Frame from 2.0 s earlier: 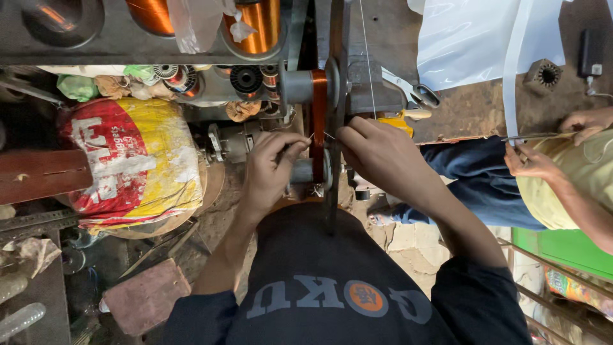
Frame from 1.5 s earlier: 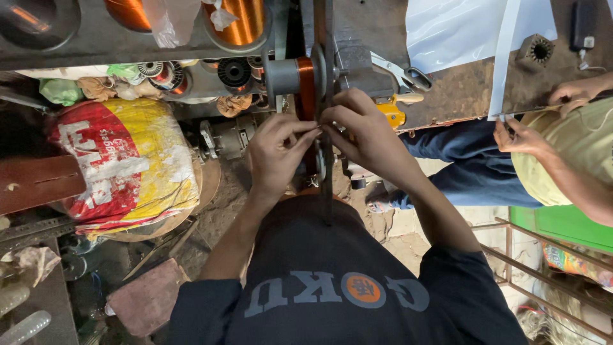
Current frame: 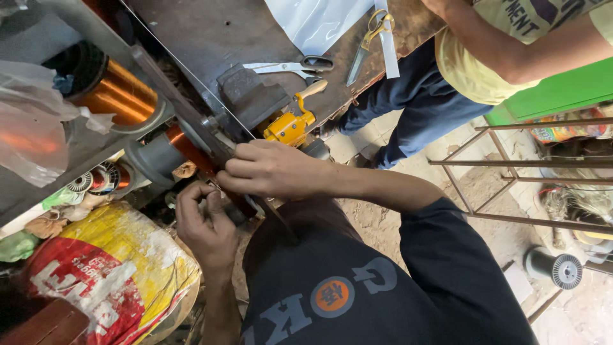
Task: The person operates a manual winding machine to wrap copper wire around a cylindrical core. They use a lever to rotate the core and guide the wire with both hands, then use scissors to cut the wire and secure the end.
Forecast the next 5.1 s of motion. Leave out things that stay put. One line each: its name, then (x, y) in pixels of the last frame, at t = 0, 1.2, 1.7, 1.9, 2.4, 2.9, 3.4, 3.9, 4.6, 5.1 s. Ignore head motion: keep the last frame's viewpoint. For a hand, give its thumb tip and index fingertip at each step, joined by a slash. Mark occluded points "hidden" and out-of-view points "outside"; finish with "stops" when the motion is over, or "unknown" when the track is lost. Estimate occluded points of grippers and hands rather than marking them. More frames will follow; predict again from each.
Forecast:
winding arm with two grey spools and copper coil: (211, 168) (224, 167) stops
thin white string: (218, 182) (225, 163) (225, 145) (224, 148) (213, 176) (224, 166) (220, 174) (221, 176) (225, 181) (238, 179)
left hand: (217, 188)/(210, 184) (201, 187)/(190, 165) (226, 164)/(217, 141) (226, 160)/(221, 140) (205, 195)/(204, 186) (227, 176)/(216, 165) (217, 181)/(207, 176) (220, 184)/(213, 182) (233, 192)/(225, 181) (237, 184)/(229, 179)
right hand: (245, 187)/(224, 176) (252, 159)/(241, 153) (236, 157)/(222, 151) (232, 164)/(222, 157) (249, 168)/(230, 156) (230, 175)/(221, 163) (233, 178)/(226, 167) (233, 182)/(224, 170) (227, 181)/(202, 167) (236, 174)/(230, 169)

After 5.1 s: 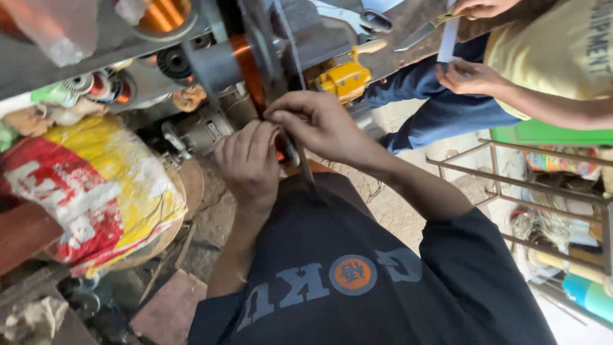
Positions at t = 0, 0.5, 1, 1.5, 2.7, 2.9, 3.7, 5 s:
thin white string: (276, 125) (274, 141) (251, 142) (262, 148) (283, 142) (282, 139) (255, 153) (259, 134)
left hand: (273, 130)/(267, 122) (268, 147)/(261, 142) (227, 155)/(231, 144) (240, 157)/(249, 144) (262, 153)/(274, 136) (264, 149)/(272, 132) (261, 163)/(250, 151) (253, 133)/(243, 131)
right hand: (276, 118)/(270, 112) (289, 155)/(279, 139) (284, 160)/(276, 153) (290, 164)/(283, 155) (291, 157)/(296, 143) (293, 162)/(296, 145) (261, 158)/(256, 147) (270, 136)/(267, 134)

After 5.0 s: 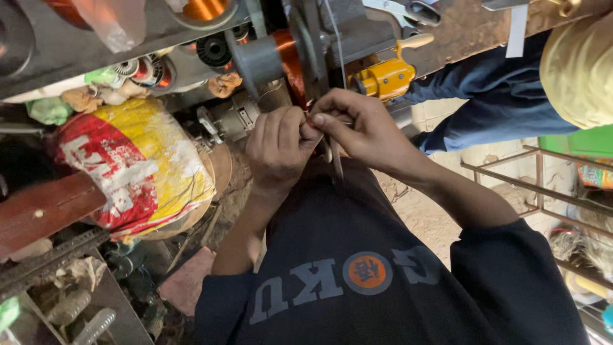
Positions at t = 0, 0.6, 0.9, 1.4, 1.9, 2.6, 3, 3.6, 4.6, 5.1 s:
thin white string: (308, 117) (319, 111) (318, 114) (315, 112) (308, 132) (313, 137) (312, 138) (324, 126) (312, 129) (332, 127)
left hand: (302, 116)/(293, 112) (327, 119)/(307, 117) (329, 117)/(305, 114) (324, 115)/(310, 120) (309, 138)/(300, 137) (319, 145)/(310, 132) (312, 150)/(307, 141) (323, 144)/(311, 125) (302, 132)/(297, 130) (312, 143)/(318, 132)
right hand: (319, 119)/(316, 117) (326, 113)/(323, 112) (324, 113)/(321, 111) (320, 116)/(318, 112) (314, 140)/(311, 130) (317, 140)/(312, 130) (317, 141)/(313, 131) (334, 133)/(332, 130) (344, 147)/(321, 128) (364, 143)/(351, 126)

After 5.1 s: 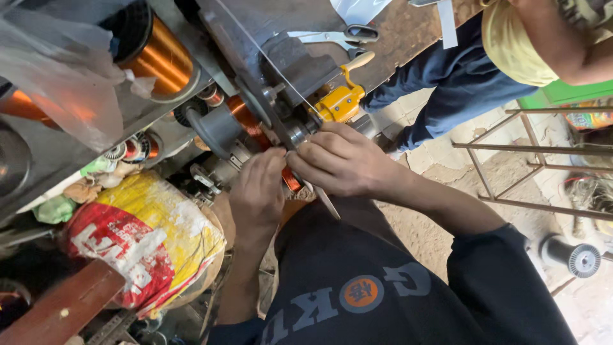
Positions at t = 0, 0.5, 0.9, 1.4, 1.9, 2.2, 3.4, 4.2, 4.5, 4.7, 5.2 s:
black-handled scissors: (337, 37) (346, 42) (348, 40) (421, 77) (363, 159) (306, 200) (271, 175) (268, 175) (270, 174) (275, 179) (266, 178)
thin white string: (289, 151) (267, 125) (257, 128) (264, 124) (257, 125) (252, 123) (247, 117) (245, 119) (247, 120) (248, 121) (243, 119)
left hand: (276, 169)/(278, 158) (257, 158)/(251, 152) (244, 163)/(238, 155) (270, 161)/(239, 139) (245, 148)/(240, 144) (233, 142)/(232, 137) (229, 144)/(229, 142) (228, 147)/(227, 145) (229, 147)/(229, 147) (229, 148)/(229, 146) (223, 148)/(225, 149)
right hand: (320, 160)/(304, 148) (368, 64)/(361, 42) (368, 54)/(369, 42) (415, 104)/(416, 90) (355, 214)/(353, 202) (327, 242)/(328, 235) (290, 220)/(286, 212) (284, 217)/(286, 212) (290, 220)/(290, 212) (294, 224)/(292, 215) (284, 222)/(284, 214)

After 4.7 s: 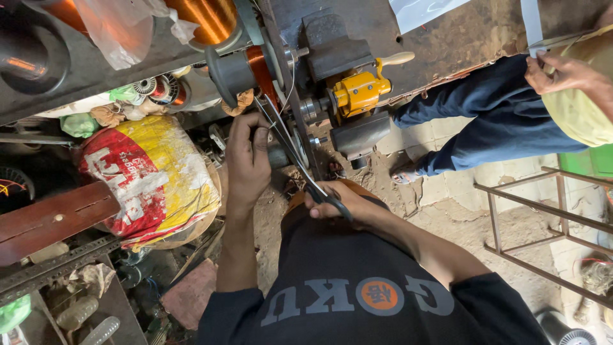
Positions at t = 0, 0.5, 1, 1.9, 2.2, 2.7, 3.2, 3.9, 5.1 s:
black-handled scissors: (301, 167) (293, 164) (457, 120) (421, 49) (393, 45) stops
winding arm with two grey spools and copper coil: (280, 105) (280, 105) (280, 105) (280, 105) (280, 105) (280, 105) (288, 99) (265, 122) (250, 154)
thin white string: (285, 103) (280, 100) (375, 14) (398, 80) (345, 9) stops
left hand: (264, 126)/(264, 124) (258, 125)/(260, 127) (414, 66)/(416, 53) (417, 174)/(406, 168) (386, 186)/(376, 181) (310, 195)/(302, 185) (266, 155)/(256, 126) (282, 176)/(270, 162) (291, 167)/(249, 164)
right hand: (312, 215)/(310, 205) (302, 211)/(303, 203) (428, 165)/(435, 138) (436, 65)/(439, 59) (392, 68)/(404, 39) (491, 35)/(499, 18) (408, 140)/(416, 122) (333, 216)/(338, 166) (229, 135)/(232, 142)

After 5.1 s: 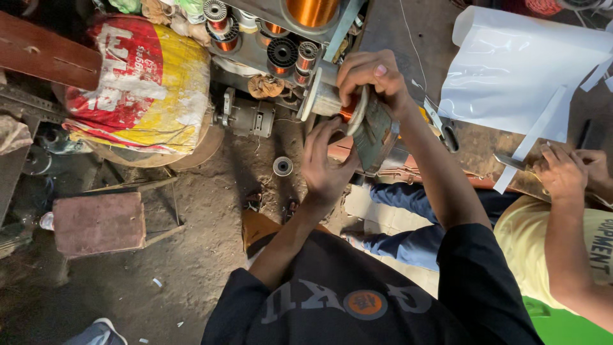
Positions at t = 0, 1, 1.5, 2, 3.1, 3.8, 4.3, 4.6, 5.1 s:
winding arm with two grey spools and copper coil: (354, 107) (346, 75) (377, 52) (369, 59) (363, 70) (374, 89) (373, 91) (361, 89) (356, 87)
yellow crank with wooden handle: (453, 122) (453, 122) (453, 122) (453, 122) (453, 122) (453, 122) (453, 122) (453, 122) (438, 126)
left hand: (354, 145)/(334, 118) (303, 140)/(293, 116) (397, 76)/(363, 24) (385, 89)/(335, 38) (345, 79)/(321, 41) (338, 167)/(342, 166) (325, 157)/(328, 163) (319, 150)/(321, 157) (315, 168)/(319, 169)
right hand: (370, 79)/(348, 89) (416, 14)/(408, 8) (395, 19)/(363, 19) outside/(361, 44) (419, 16)/(401, 21) (361, 155)/(360, 141) (387, 152)/(367, 151) (459, 122)/(460, 108) (421, 120)/(431, 121)

